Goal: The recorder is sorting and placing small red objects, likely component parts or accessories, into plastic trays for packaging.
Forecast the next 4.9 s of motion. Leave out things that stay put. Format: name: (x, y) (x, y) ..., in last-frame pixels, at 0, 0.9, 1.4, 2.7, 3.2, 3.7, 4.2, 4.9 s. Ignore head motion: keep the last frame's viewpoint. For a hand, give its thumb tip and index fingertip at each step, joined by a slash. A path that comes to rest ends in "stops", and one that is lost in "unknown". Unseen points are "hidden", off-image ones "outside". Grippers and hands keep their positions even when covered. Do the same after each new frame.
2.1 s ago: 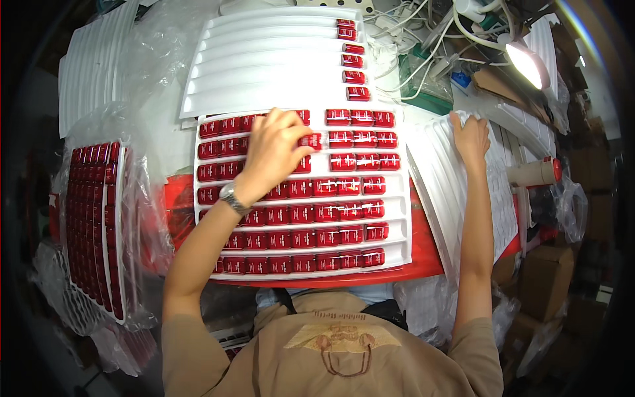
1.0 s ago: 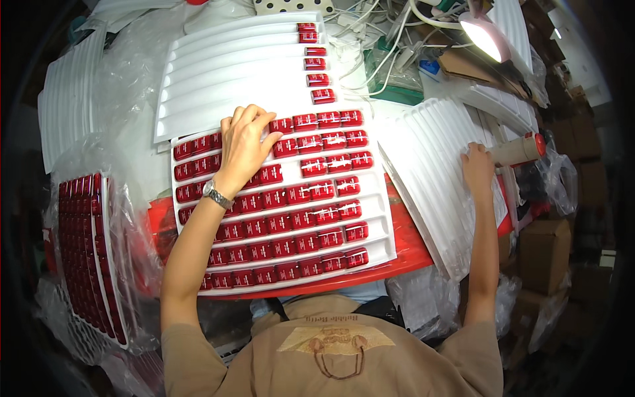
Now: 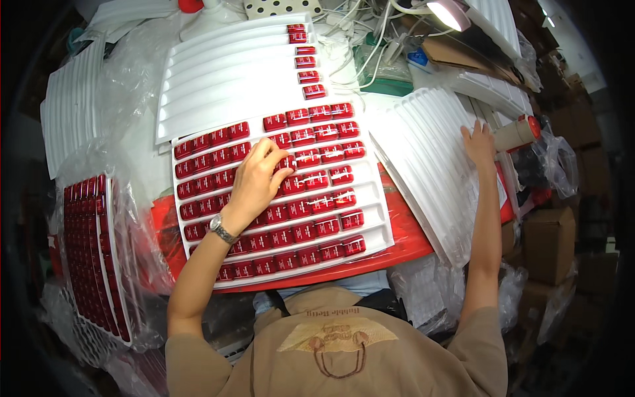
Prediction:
red cap: hidden (256, 164) (243, 171) (257, 170) stops
red cap: hidden hidden hidden (239, 153) (254, 148) stops
red cap: (238, 130) (238, 130) (238, 130) (238, 130) (238, 130) (247, 130) (250, 130) (253, 127)
left hand: (287, 170)/(282, 156) (263, 175)/(258, 156) (255, 179)/(246, 163) (246, 162)/(242, 146) (229, 143)/(224, 127) (242, 142)/(238, 126) (247, 138)/(242, 125) (239, 160)/(237, 142)
right hand: (463, 130)/(473, 121) (403, 112)/(396, 106) (292, 126)/(287, 120) (433, 110)/(437, 105) (463, 141)/(469, 131) (373, 104)/(371, 99) (307, 92)/(309, 96) (267, 166)/(282, 113)

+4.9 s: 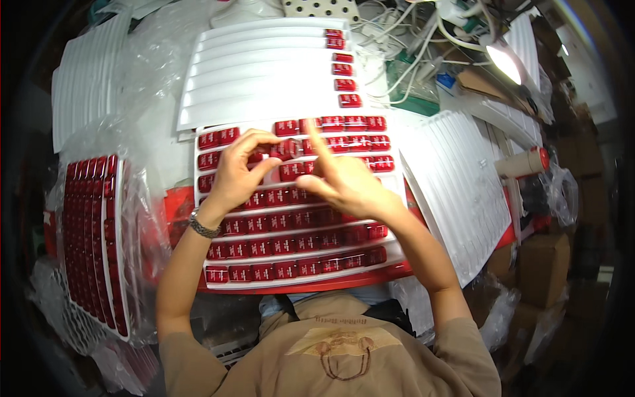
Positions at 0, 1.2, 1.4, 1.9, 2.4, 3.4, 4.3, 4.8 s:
red cap: (285, 150) (266, 157) (266, 147) stops
red cap: (252, 175) (252, 175) (252, 175) (254, 174) (297, 176) (271, 173) stops
red cap: hidden hidden hidden hidden (227, 182) (230, 180) (248, 176) (248, 176)
red cap: hidden hidden hidden hidden (206, 184) hidden (213, 181) (273, 208)
left hand: (275, 158)/(275, 139) (261, 170)/(261, 152) (263, 156)/(260, 141) (250, 184)/(250, 165) (303, 190)/(291, 170) (235, 188)/(231, 166) (228, 179)/(224, 161) (285, 210)/(265, 183)
right hand: (307, 169)/(325, 117) (366, 160)/(386, 122) (482, 174)/(498, 168) (477, 169)/(478, 167) (300, 139)/(312, 148) (334, 148)/(318, 129) (476, 201)/(483, 185) (284, 198)/(285, 169)

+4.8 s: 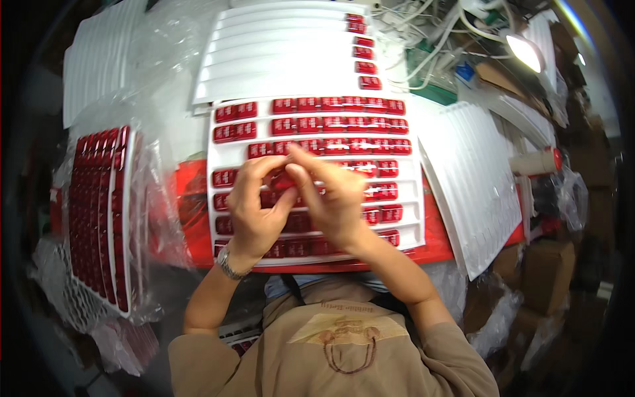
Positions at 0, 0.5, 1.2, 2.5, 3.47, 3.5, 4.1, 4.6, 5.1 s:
red cap: (282, 182) (235, 156) hidden (228, 159) stops
red cap: (246, 109) (246, 109) (246, 109) (246, 109) (246, 109) (246, 109) (241, 113) (298, 125) (248, 111)
red cap: (225, 113) (225, 113) (225, 113) (225, 113) (225, 113) (225, 113) (225, 113) (225, 113) (238, 117)
left hand: (293, 186)/(274, 158) (237, 162)/(237, 147) (251, 139)/(250, 120) (234, 144)/(233, 126) (226, 142)/(221, 126) (223, 143)/(216, 126) (247, 115)/(243, 107) (305, 140)/(292, 116) (256, 115)/(252, 104)
right hand: (293, 173)/(295, 143) (500, 187)/(507, 172) (508, 159)/(506, 153) (320, 116)/(321, 108) (322, 131)/(322, 98) (365, 129)/(370, 99) (493, 195)/(500, 189) (380, 112)/(381, 95) (470, 187)/(482, 166)

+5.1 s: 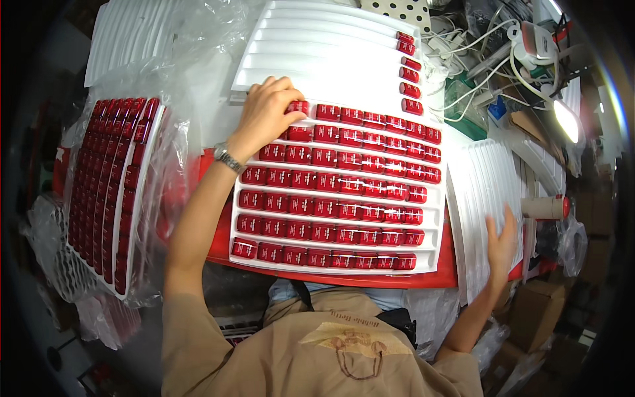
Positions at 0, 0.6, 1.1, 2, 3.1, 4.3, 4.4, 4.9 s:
red cap: (298, 108) hidden hidden hidden hidden (333, 118) stops
red cap: (284, 115) (316, 126) (265, 105) (302, 111) stops
red cap: hidden hidden hidden (416, 194) (428, 199) hidden hidden (430, 196)
red cap: hidden hidden hidden hidden hidden (409, 223) (410, 227) (413, 193)
red cap: hidden hidden hidden hidden hidden (392, 192) (392, 192) (377, 186)
left hand: (305, 115)/(303, 102) (316, 138)/(314, 117) (267, 114)/(267, 98) (394, 161)/(394, 151) (432, 210)/(431, 189) (418, 232)/(425, 210) (415, 235)/(423, 214) (375, 197)/(381, 173)
right hand: (487, 226)/(501, 209) (476, 192)/(478, 178) (464, 231)/(476, 213) (505, 238)/(511, 233) (471, 191)/(462, 176) (465, 215)/(447, 195) (436, 222)/(422, 198) (425, 263)/(437, 245)

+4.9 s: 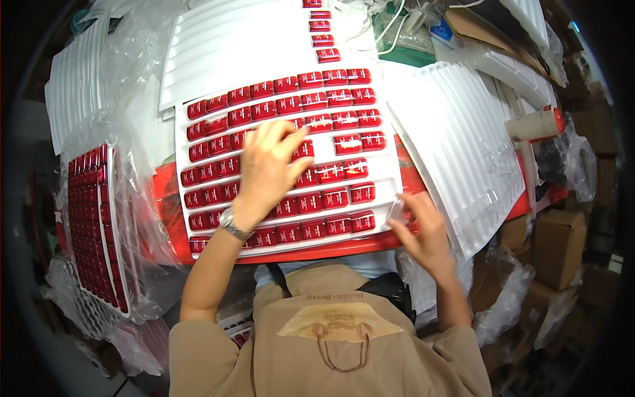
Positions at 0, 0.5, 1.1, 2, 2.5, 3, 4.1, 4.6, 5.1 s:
red cap: (303, 149) (320, 168) (310, 149) (320, 148) stops
red cap: hidden hidden hidden hidden hidden hidden hidden (213, 171) (254, 188)
clear plastic insert: (396, 210) (340, 170) hidden hidden hidden hidden hidden hidden hidden
left hand: (310, 160)/(307, 134) (317, 182)/(318, 156) (311, 158)/(305, 139) (289, 164)/(285, 147) (278, 178)/(269, 158) (268, 167)/(264, 147) (247, 175)/(239, 156) (220, 176)/(215, 160) (270, 195)/(248, 164)
right hand: (393, 218)/(399, 194) (353, 165)/(341, 153) (487, 154)/(492, 143) (400, 113)/(388, 111) (286, 166)/(298, 129) (500, 148)/(511, 137) (431, 122)/(431, 108) (483, 125)/(480, 118) (285, 225)/(267, 189)

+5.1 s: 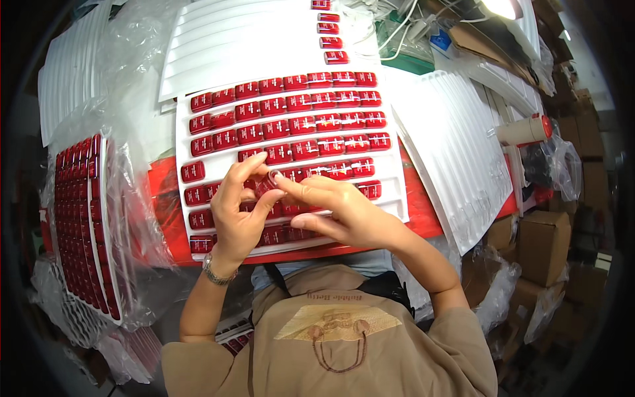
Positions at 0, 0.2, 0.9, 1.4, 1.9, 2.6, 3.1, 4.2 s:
red cap: (264, 184) (229, 163) (231, 163) (231, 163) (231, 163) (231, 163) hidden hidden
red cap: (192, 172) (196, 175) (208, 189) (218, 200) (190, 173) (191, 225) (193, 176) (215, 172)
red cap: hidden hidden hidden hidden hidden hidden (365, 166) (378, 191)
clear plastic insert: hidden hidden (486, 115) (240, 189) (222, 175) (231, 211) hidden hidden
left hand: (281, 191)/(262, 158) (239, 171)/(232, 146) (215, 173)/(212, 154) (246, 205)/(227, 183) (209, 172)/(204, 159) (224, 225)/(208, 197) (202, 176)/(195, 160) (369, 204)/(372, 181)
right hand: (299, 221)/(281, 184) (440, 124)/(441, 110) (477, 114)/(482, 100) (251, 199)/(251, 187) (256, 170)/(251, 148) (234, 206)/(246, 207) (503, 155)/(504, 145) (398, 189)/(402, 172)

